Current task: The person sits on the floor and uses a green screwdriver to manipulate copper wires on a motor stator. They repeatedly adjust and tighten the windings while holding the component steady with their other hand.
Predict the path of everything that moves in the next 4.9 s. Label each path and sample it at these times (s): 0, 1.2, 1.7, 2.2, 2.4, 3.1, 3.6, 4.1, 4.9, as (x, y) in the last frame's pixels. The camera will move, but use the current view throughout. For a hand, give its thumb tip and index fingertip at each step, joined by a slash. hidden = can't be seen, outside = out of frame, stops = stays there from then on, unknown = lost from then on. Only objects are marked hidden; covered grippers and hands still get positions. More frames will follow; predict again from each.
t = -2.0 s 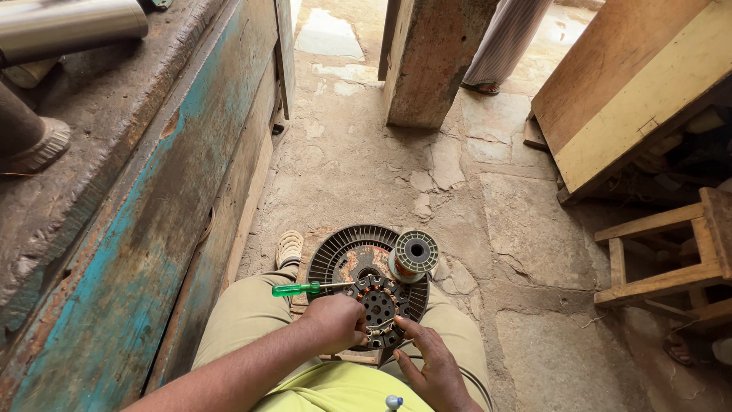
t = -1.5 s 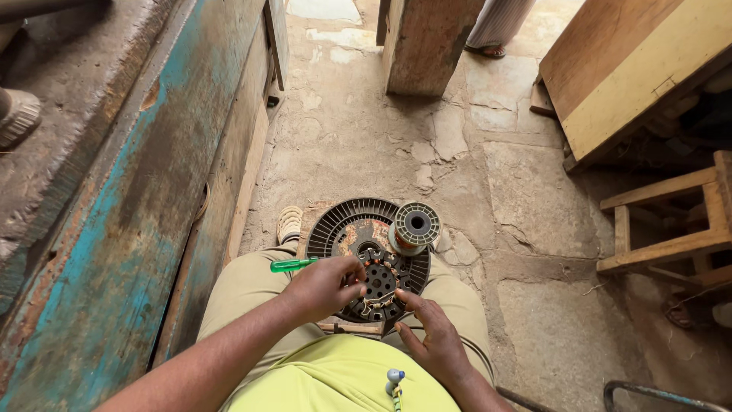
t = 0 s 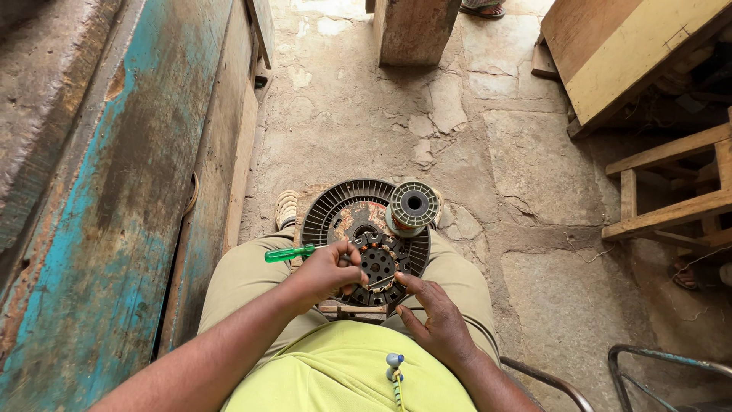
thin pale binding string: (381, 282) (371, 267) (371, 267) (371, 268) (358, 274) hidden hidden hidden hidden
left hand: (363, 275)/(358, 265) (341, 289)/(339, 238) (348, 310)/(355, 258) (346, 308)/(350, 251) (342, 307)/(348, 248) (337, 299)/(335, 240) (335, 298)/(337, 246) stops
right hand: (397, 311)/(399, 273) (396, 303)/(393, 278) (372, 305)/(361, 282) (379, 292)/(374, 276) (370, 284)/(357, 269) (371, 280)/(359, 265) (359, 293)/(357, 284) (373, 292)/(368, 277) (373, 294)/(362, 279)

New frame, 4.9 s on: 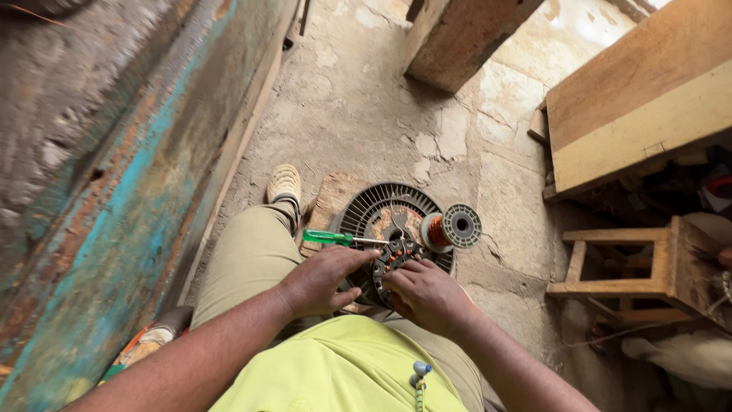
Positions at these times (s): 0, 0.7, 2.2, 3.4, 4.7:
left hand: (357, 294)/(376, 249) (359, 298)/(379, 253) (356, 297)/(377, 251) (356, 311)/(381, 275) (355, 304)/(379, 271)
right hand: (394, 301)/(388, 284) (397, 298)/(395, 291) (397, 293)/(399, 287) (394, 303)/(394, 294) (406, 296)/(405, 279)

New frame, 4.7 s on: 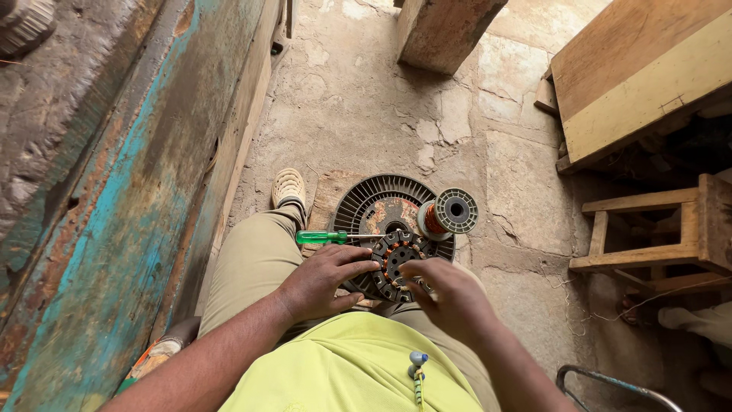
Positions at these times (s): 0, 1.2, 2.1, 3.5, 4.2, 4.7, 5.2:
right hand: (409, 286)/(406, 270) (406, 288)/(404, 283) (407, 286)/(407, 282) (413, 304)/(400, 290) (429, 276)/(432, 257) (528, 251)/(544, 235) (397, 287)/(392, 269)

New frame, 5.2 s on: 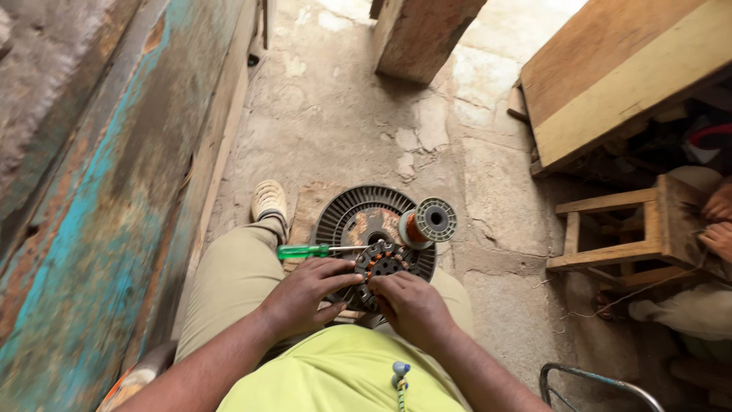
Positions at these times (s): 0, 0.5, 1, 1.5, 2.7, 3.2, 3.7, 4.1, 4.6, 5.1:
right hand: (378, 301)/(372, 283) (381, 303)/(375, 296) (384, 289)/(384, 273) (390, 284)/(389, 265) (387, 286)/(389, 277) (381, 297)/(384, 289) (382, 308)/(374, 293) (410, 267)/(418, 254) (385, 297)/(388, 280) (384, 304)/(383, 294)

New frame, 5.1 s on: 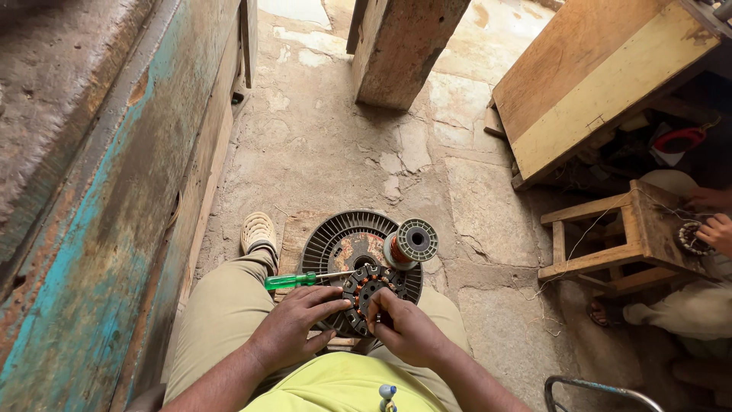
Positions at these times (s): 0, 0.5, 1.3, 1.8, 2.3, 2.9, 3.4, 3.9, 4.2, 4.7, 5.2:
thin pale binding string: (376, 318) hidden hidden (379, 316) (400, 292) (377, 315) (382, 312) (386, 310) (388, 309) hidden hidden
right hand: (376, 328)/(374, 318) (366, 331)/(373, 306) (371, 327)/(368, 311) (392, 314)/(386, 298) (428, 265)/(436, 262) (384, 303)/(377, 289) (371, 322)/(361, 312) (382, 314)/(377, 309) (379, 312)/(374, 297) (367, 324)/(359, 313) (364, 331)/(362, 324)

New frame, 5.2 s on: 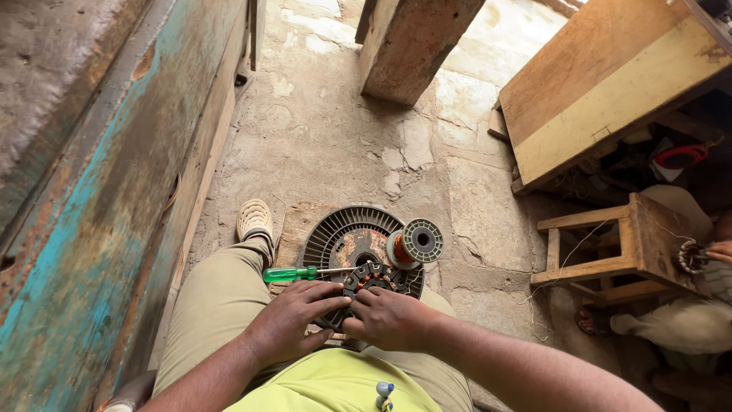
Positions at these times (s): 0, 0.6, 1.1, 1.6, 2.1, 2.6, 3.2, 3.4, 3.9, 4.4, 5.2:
thin pale binding string: hidden (376, 311) (378, 313) (378, 313) (372, 315) (398, 302) (374, 315) (363, 312) hidden hidden hidden
right hand: (360, 331)/(358, 324) (379, 314)/(381, 297) (381, 302)/(382, 293) (381, 299)/(384, 279) (371, 324)/(368, 312) (532, 275)/(531, 272) (381, 314)/(372, 291) (371, 323)/(356, 299) (368, 327)/(346, 308) (361, 328)/(361, 323) (361, 329)/(357, 315)

